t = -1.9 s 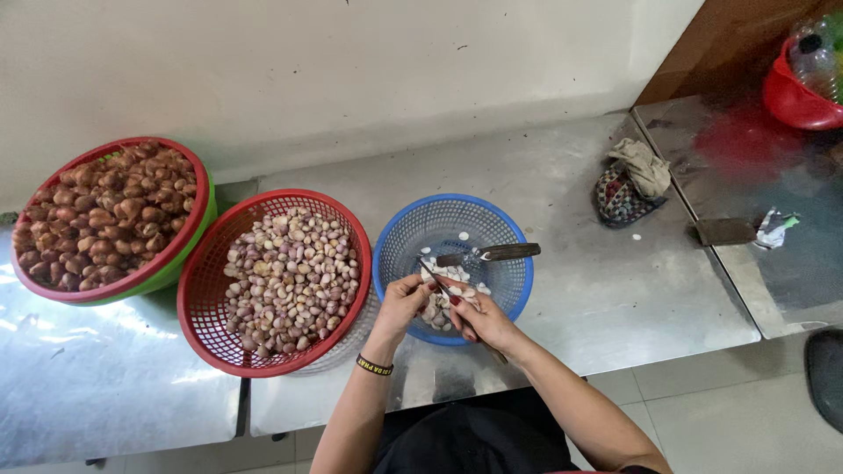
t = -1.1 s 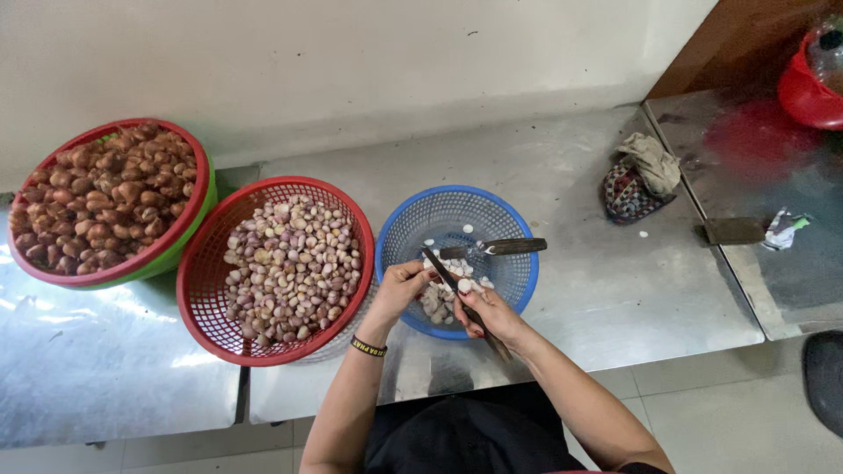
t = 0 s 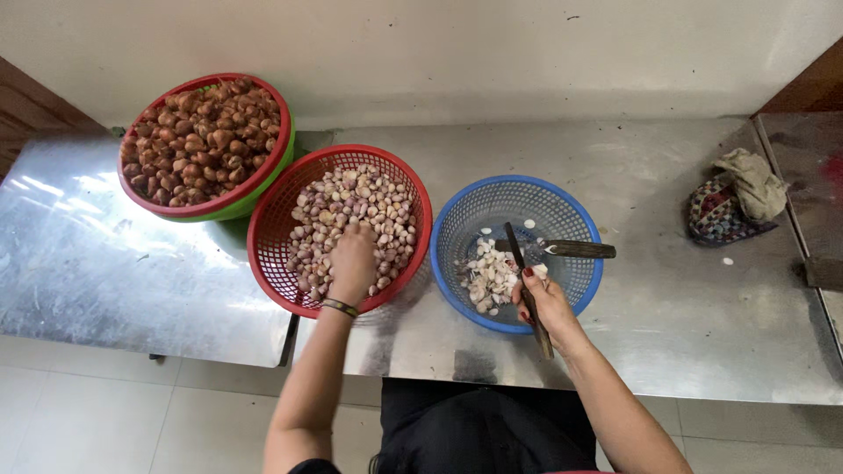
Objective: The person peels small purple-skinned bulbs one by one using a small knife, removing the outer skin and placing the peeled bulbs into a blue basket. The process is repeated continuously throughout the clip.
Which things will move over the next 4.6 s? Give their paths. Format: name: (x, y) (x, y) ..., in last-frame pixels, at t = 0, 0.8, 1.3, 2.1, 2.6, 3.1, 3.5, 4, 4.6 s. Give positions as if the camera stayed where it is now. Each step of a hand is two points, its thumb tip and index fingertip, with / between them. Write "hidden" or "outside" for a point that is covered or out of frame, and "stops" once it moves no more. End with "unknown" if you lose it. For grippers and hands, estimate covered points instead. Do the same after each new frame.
long thin dark knife: (528, 290) (569, 288) (605, 299) (630, 297) (629, 305) (629, 300) (628, 289) (650, 264) (635, 294)
small pale purple bulb: hidden (478, 250) (572, 248) (609, 263) (597, 267) (596, 255) (604, 255) (609, 257) (606, 244)
left hand: (365, 246)/(370, 233) (486, 257)/(484, 255) (582, 254)/(585, 254) (620, 268)/(623, 269) (609, 264)/(612, 267) (610, 252)/(613, 258) (616, 254)/(618, 260) (628, 277)/(623, 267) (615, 263)/(620, 247)
right hand: (525, 261)/(511, 284) (567, 272)/(553, 251) (603, 287)/(589, 259) (625, 291)/(618, 259) (619, 301)/(613, 266) (624, 295)/(614, 261) (625, 283)/(614, 253) (624, 253)/(622, 226) (632, 282)/(618, 255)

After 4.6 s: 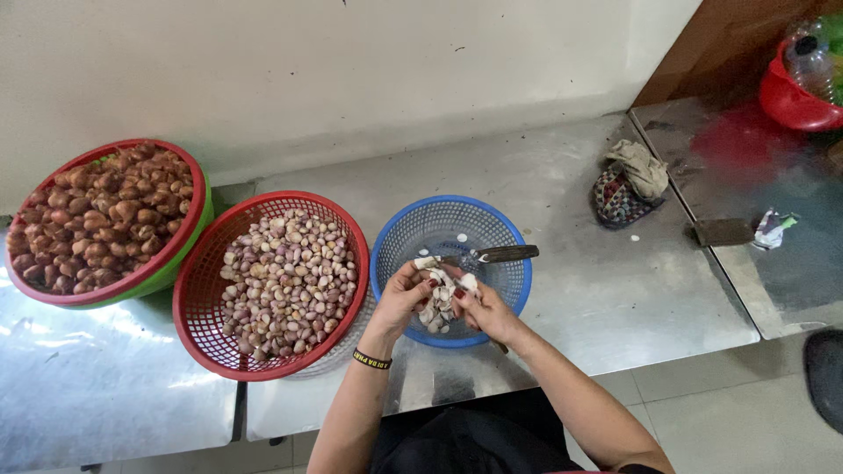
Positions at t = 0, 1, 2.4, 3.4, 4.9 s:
long thin dark knife: (466, 302) (458, 302) (452, 311) (448, 305) (457, 311)
left hand: (434, 279)/(438, 263) (436, 268)/(441, 276) (429, 269)/(432, 273) (316, 267)/(309, 263) (435, 291)/(440, 283)
right hand: (458, 292)/(449, 269) (451, 295)/(443, 268) (452, 296)/(437, 279) (447, 284)/(429, 285) (450, 307)/(444, 276)

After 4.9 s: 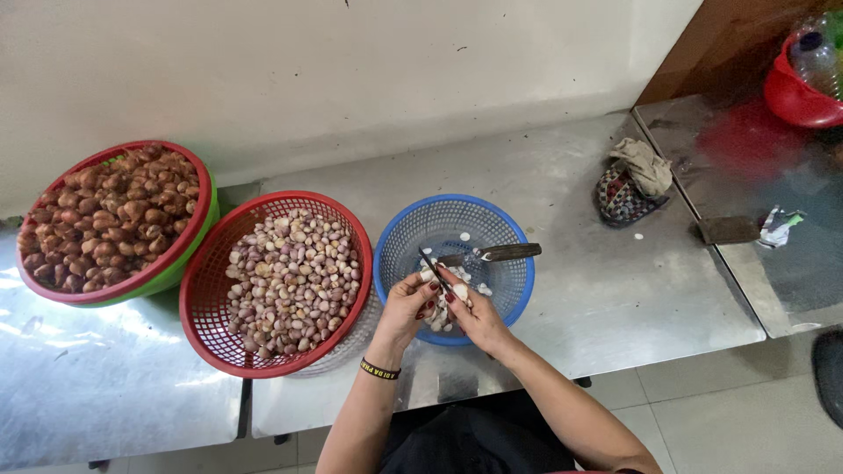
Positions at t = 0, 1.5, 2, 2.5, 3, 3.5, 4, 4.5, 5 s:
long thin dark knife: (456, 302) (461, 312) (458, 303) (461, 306) (454, 306) (450, 308) (454, 304) (439, 309) (448, 311)
left hand: (434, 283)/(439, 275) (433, 277)/(440, 274) (433, 275)/(440, 275) (438, 274)/(444, 274) (430, 275)/(439, 279) (331, 250)/(326, 243) (308, 256)/(305, 248) (405, 266)/(410, 268) (414, 271)/(422, 273)
right hand: (449, 298)/(443, 268) (455, 307)/(443, 282) (448, 293)/(438, 271) (455, 295)/(443, 274) (444, 293)/(434, 274) (443, 293)/(434, 283) (450, 291)/(443, 293) (436, 298)/(427, 299) (443, 301)/(431, 281)

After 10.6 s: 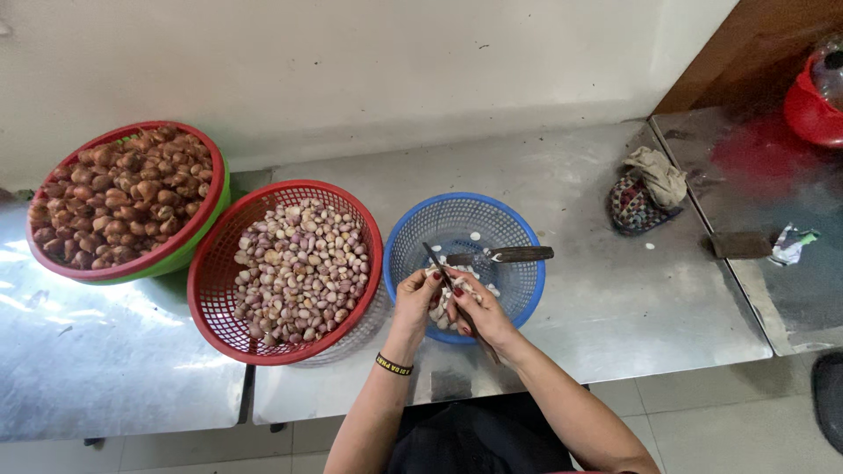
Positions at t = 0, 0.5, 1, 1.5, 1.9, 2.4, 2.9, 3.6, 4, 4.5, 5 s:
long thin dark knife: (461, 303) (453, 304) (459, 310) (471, 309) (473, 307) (476, 312) (468, 310) (474, 315) (471, 301) (471, 302) (472, 308)
small pale purple bulb: hidden hidden hidden (322, 257) (435, 266) (440, 279) (434, 278) (433, 276) (440, 279) (440, 278) (432, 271)
left hand: (438, 266)/(445, 272) (437, 273)/(441, 283) (300, 264)/(283, 260) (336, 259)/(333, 247) (442, 272)/(445, 260) (446, 282)/(454, 277) (440, 277)/(447, 273) (438, 274)/(447, 269) (442, 279)/(452, 274) (448, 276)/(455, 274) (443, 265)/(449, 263)
right hand: (457, 291)/(445, 271) (449, 295)/(440, 275) (455, 292)/(450, 304) (469, 294)/(463, 301) (469, 298)/(459, 272) (468, 314)/(462, 278) (461, 310)/(455, 279) (467, 320)/(459, 286) (461, 301)/(455, 271) (464, 303)/(456, 270) (462, 311)/(455, 279)

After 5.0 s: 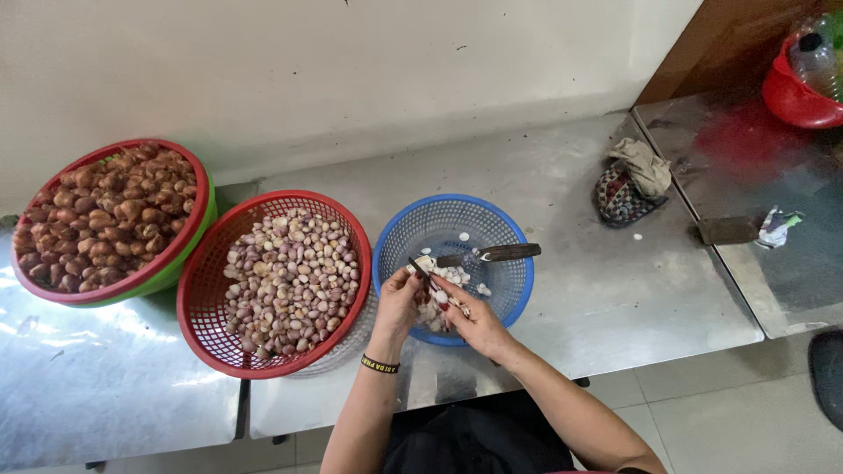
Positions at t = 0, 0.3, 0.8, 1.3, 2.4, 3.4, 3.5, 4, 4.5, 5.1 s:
small pale purple bulb: (411, 270) (421, 275) (413, 267) (409, 272) (423, 279) (426, 279) (423, 278) (423, 270) stops
left hand: (422, 264)/(428, 261) (425, 271)/(434, 270) (420, 264)/(429, 259) (418, 271)/(423, 270) (433, 275)/(437, 276) (435, 276)/(439, 282) (432, 272)/(436, 276) (436, 266)/(439, 265) (434, 268)/(437, 269) (429, 266)/(434, 264)
right hand: (444, 308)/(435, 277) (442, 296)/(433, 266) (442, 300)/(431, 271) (441, 304)/(429, 279) (448, 299)/(436, 278) (439, 288)/(429, 280) (439, 286)/(428, 282) (446, 283)/(434, 277) (447, 284)/(436, 278) (441, 277)/(432, 277)

